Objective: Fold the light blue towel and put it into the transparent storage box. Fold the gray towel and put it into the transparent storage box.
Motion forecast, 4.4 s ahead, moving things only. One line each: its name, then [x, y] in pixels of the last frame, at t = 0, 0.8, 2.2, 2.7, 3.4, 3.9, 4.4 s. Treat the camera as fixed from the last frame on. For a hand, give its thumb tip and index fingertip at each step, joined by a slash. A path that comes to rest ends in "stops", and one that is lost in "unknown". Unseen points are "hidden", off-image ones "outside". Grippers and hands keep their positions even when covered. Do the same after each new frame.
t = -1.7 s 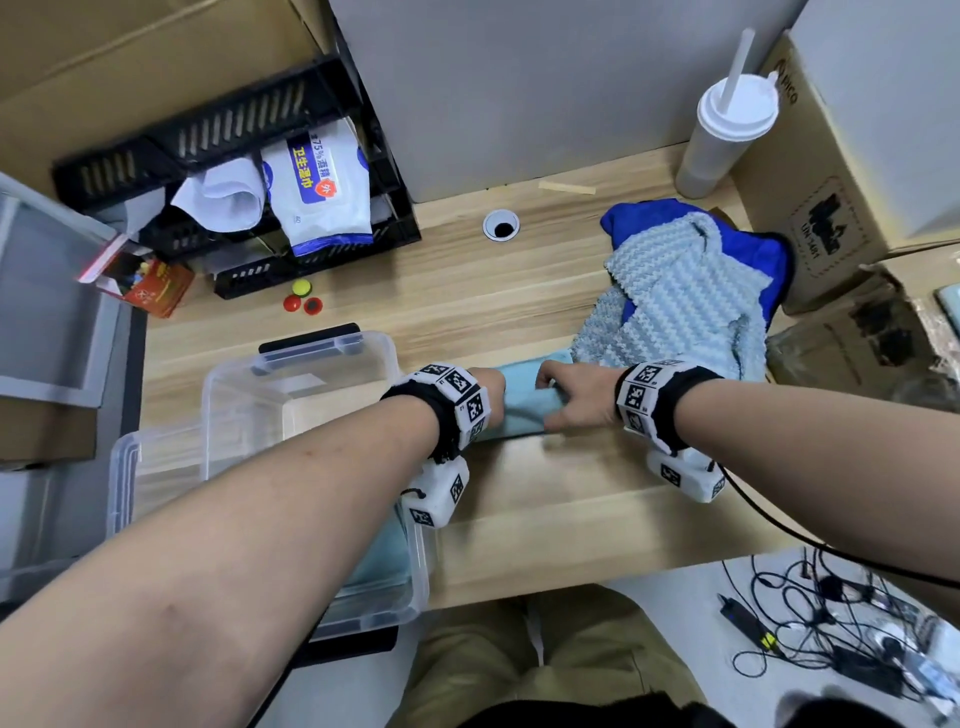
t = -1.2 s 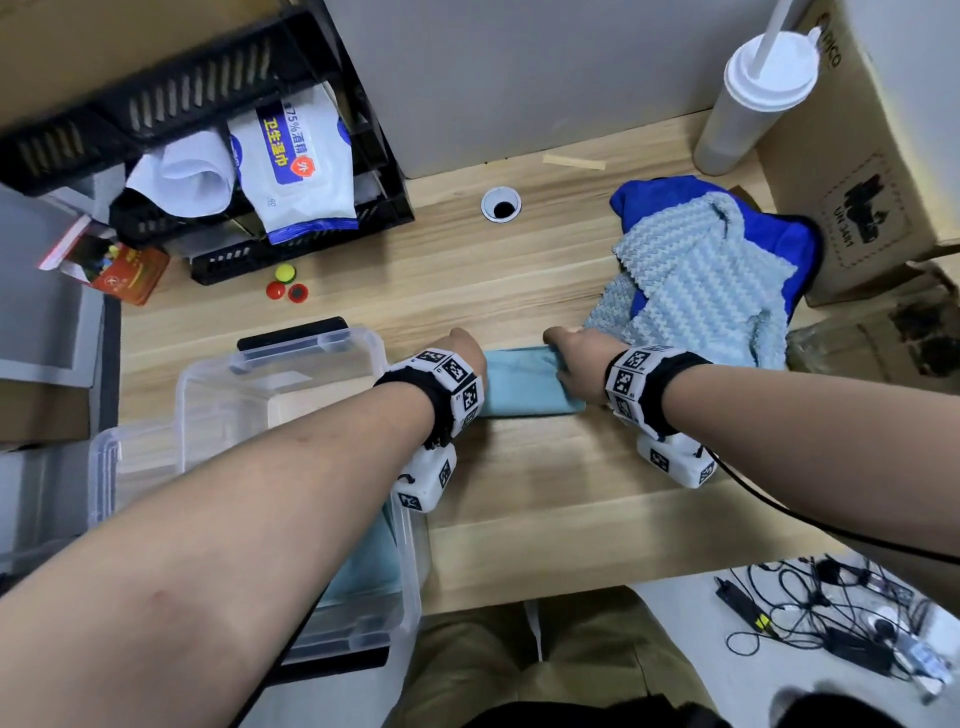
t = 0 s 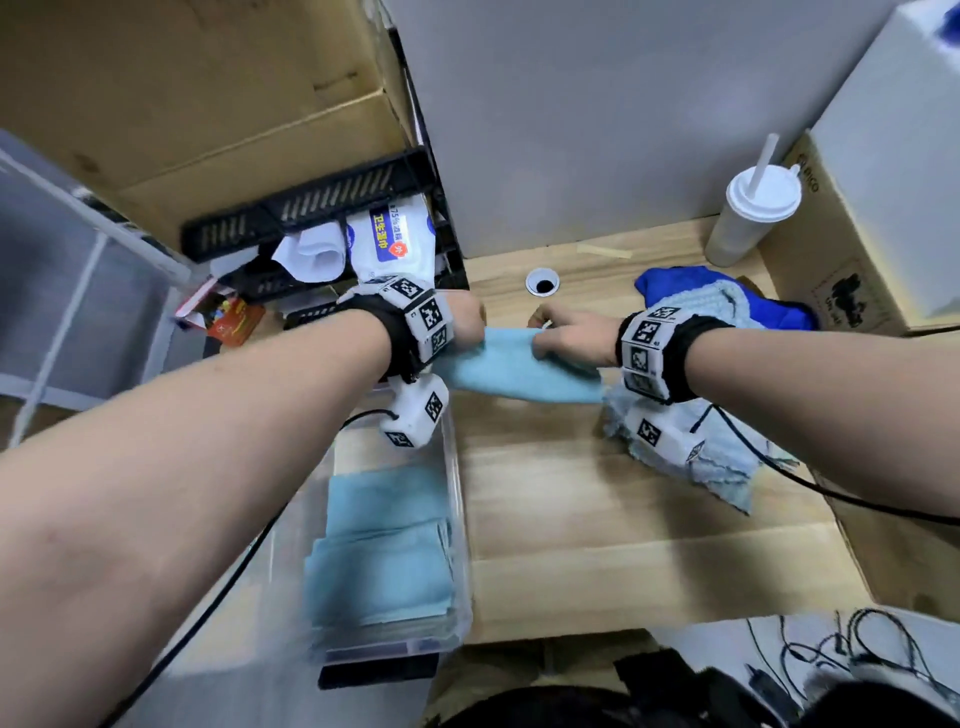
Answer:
light blue towel: [518, 366] [375, 507] [393, 498] stops
gray textured towel: [705, 312] [705, 312] [705, 312] [718, 330] [627, 370] [565, 349] [531, 327]
left hand: [472, 333]/[468, 333] [327, 488]/[337, 480] [365, 401]/[355, 410] [537, 372]/[536, 377] [603, 374]/[586, 304] [517, 280]/[523, 289] [455, 266]/[436, 295]
right hand: [527, 355]/[530, 340] [422, 489]/[409, 479] [395, 449]/[403, 438] [672, 383]/[658, 355] [623, 319]/[621, 317] [567, 325]/[560, 297] [631, 279]/[621, 281]

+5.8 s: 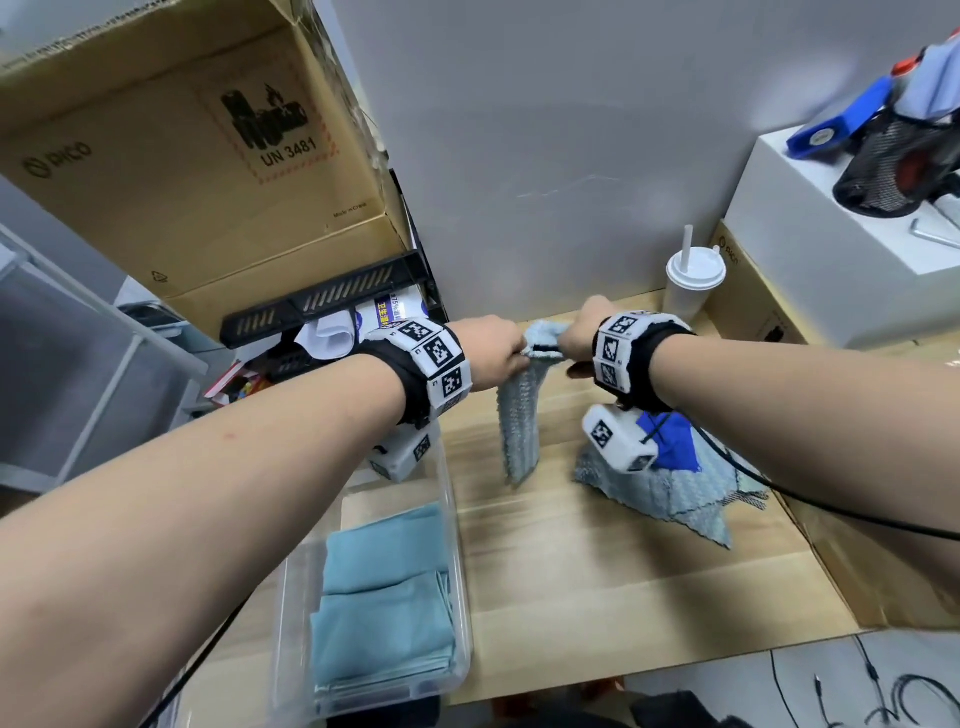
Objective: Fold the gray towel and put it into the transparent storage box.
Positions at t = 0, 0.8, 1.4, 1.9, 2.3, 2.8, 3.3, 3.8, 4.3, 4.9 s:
gray textured towel: [521, 402] [511, 382] [526, 439] [541, 491] [545, 478] [542, 471] [547, 473] [552, 488] [551, 511] [533, 461]
left hand: [523, 354]/[500, 364] [459, 327]/[441, 343] [487, 463]/[467, 465] [496, 496]/[484, 499] [482, 470]/[482, 471] [540, 535]/[524, 522] [559, 550]/[530, 513] [522, 484]/[521, 487] [530, 516]/[526, 490] [522, 448]/[515, 450]
right hand: [562, 345]/[569, 343] [562, 313]/[542, 319] [568, 434]/[566, 438] [585, 478]/[585, 474] [558, 449]/[564, 434] [571, 521]/[555, 491] [562, 487]/[552, 481] [569, 470]/[561, 454] [567, 515]/[551, 486] [537, 451]/[543, 445]

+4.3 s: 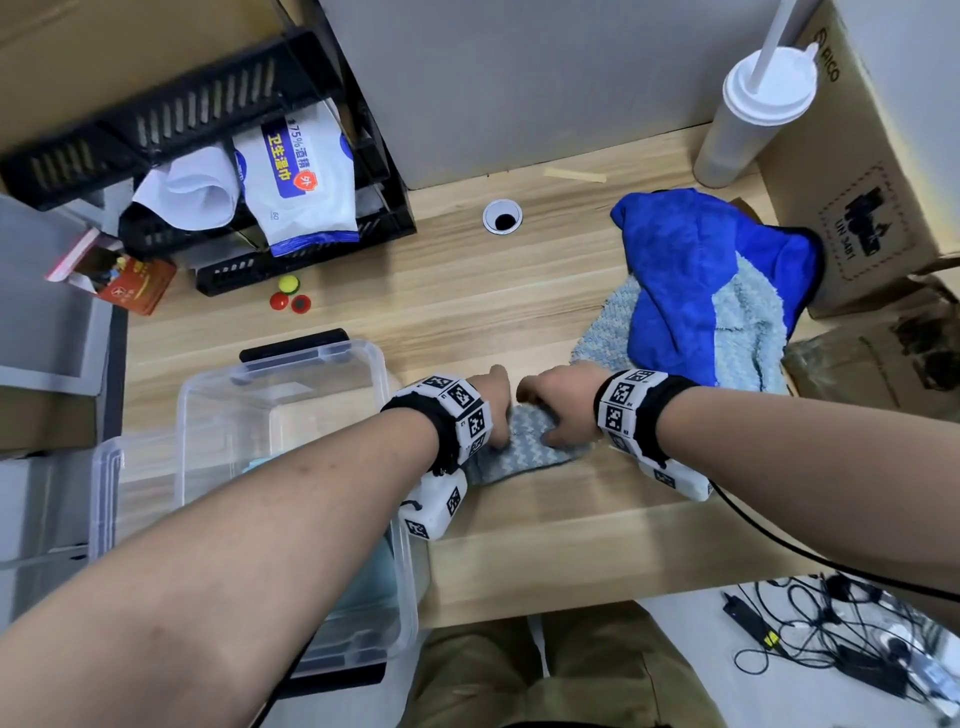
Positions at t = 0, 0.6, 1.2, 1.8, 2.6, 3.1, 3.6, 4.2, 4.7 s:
gray textured towel: [525, 441] [506, 391] [262, 415] [300, 424] [314, 416] [314, 433] stops
gray textured towel: [744, 330] [744, 330] [744, 330] [744, 330] [744, 330] [744, 330] [710, 338] [623, 353] [584, 210]
left hand: [499, 440]/[496, 406] [490, 364]/[482, 363] [242, 410]/[254, 394] [264, 409]/[276, 408] [303, 466]/[303, 454] [299, 283]/[279, 297] [519, 342]/[515, 341] [545, 340]/[547, 275] [564, 186]/[545, 189]
right hand: [544, 438]/[528, 400] [510, 375]/[520, 359] [312, 398]/[294, 394] [354, 424]/[338, 416] [385, 446]/[379, 442] [401, 277]/[393, 283] [617, 404]/[627, 375] [592, 275]/[610, 287] outside/[618, 12]

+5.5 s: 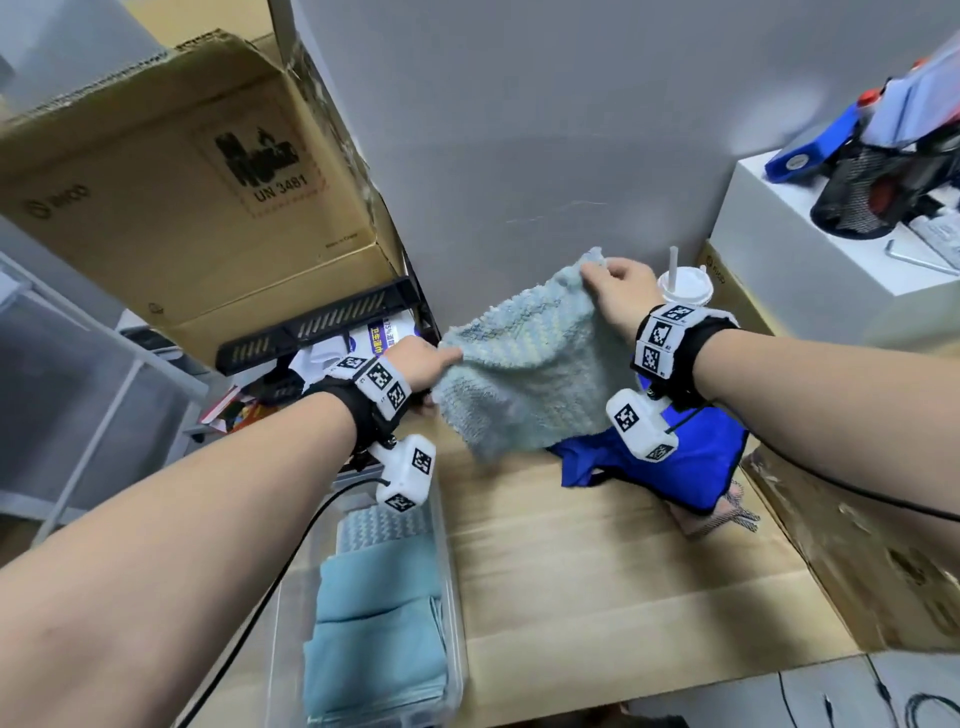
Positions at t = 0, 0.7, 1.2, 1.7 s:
gray textured towel: [528, 363] [506, 394] [501, 427] [479, 380]
left hand: [461, 351]/[437, 374] [465, 353]/[481, 364] [438, 395]/[435, 403] [407, 368]/[433, 359]
right hand: [580, 271]/[593, 294] [478, 375]/[483, 371] [496, 364]/[497, 369] [528, 347]/[535, 359]

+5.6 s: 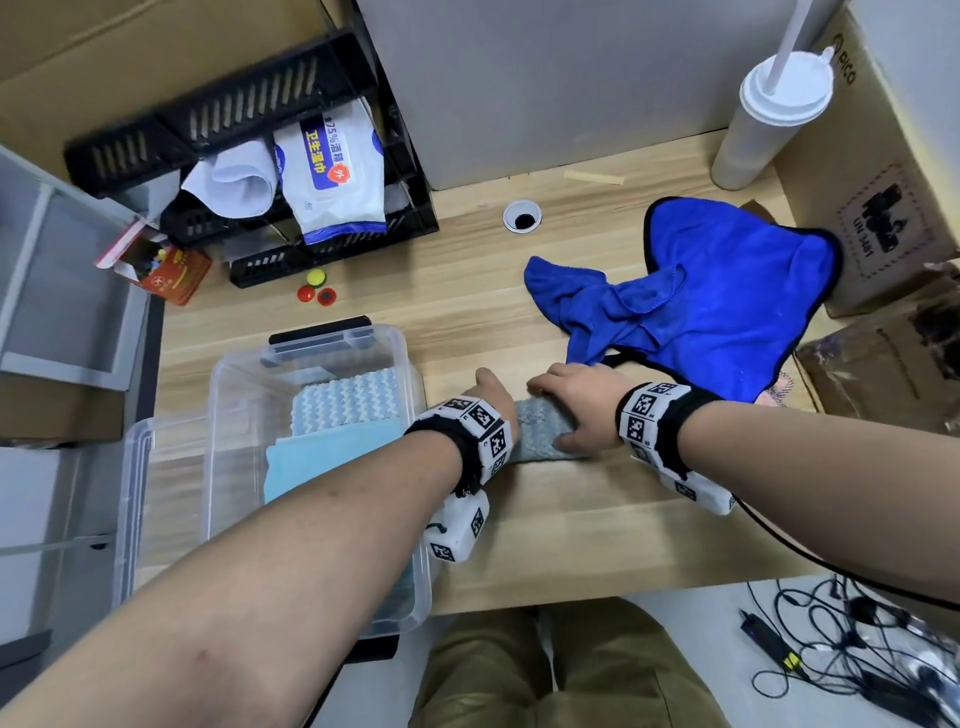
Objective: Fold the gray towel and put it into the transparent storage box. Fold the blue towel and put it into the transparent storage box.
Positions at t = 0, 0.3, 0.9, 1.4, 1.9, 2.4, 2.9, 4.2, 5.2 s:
gray textured towel: [540, 428] [537, 439] [397, 339] [262, 398] [301, 405] [298, 398] [308, 395] hidden [322, 413]
blue towel: [603, 306] [603, 306] [603, 306] [603, 306] [603, 306] [603, 306] [603, 306] [580, 304] [560, 202]
left hand: [495, 426]/[475, 386] [498, 432]/[504, 397] [399, 307]/[392, 318] [270, 379]/[254, 362] [299, 394]/[289, 391] [294, 415]/[308, 413] [298, 403]/[294, 405] [521, 364]/[515, 346] [464, 81]/[446, 116]
right hand: [553, 443]/[534, 388] [563, 458]/[567, 438] [412, 306]/[425, 302] [337, 364]/[319, 360] [357, 400]/[353, 395] [338, 405]/[344, 389] [374, 409]/[381, 404] [592, 323]/[592, 316] [564, 152]/[616, 152]

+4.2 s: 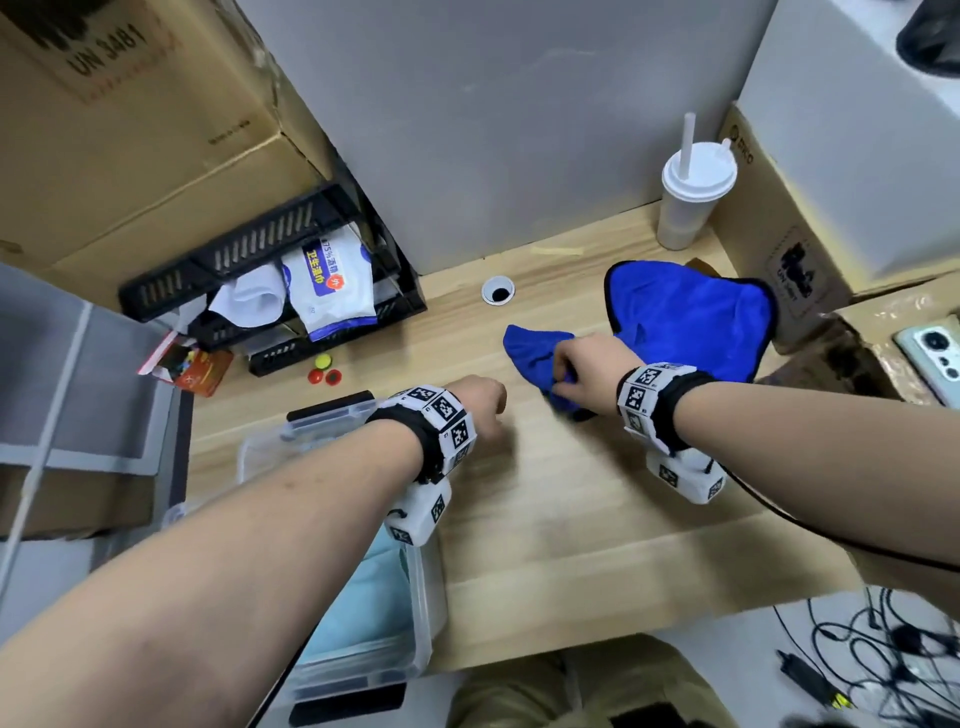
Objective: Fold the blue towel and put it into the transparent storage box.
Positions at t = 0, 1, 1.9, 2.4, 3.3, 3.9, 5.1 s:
blue towel: [549, 365] [499, 298] [479, 350] [461, 348] [473, 380] [503, 377] [467, 354]
left hand: [501, 424]/[497, 407] [418, 222]/[405, 250] [415, 303]/[344, 318] [411, 302]/[397, 323] [464, 285]/[466, 302] [467, 316]/[461, 306] [383, 321]/[393, 321]
right hand: [559, 381]/[559, 375] [501, 261]/[543, 256] [541, 267]/[578, 259] [559, 307]/[565, 300] [447, 338]/[464, 294] [484, 269]/[463, 264] [481, 251]/[461, 250]

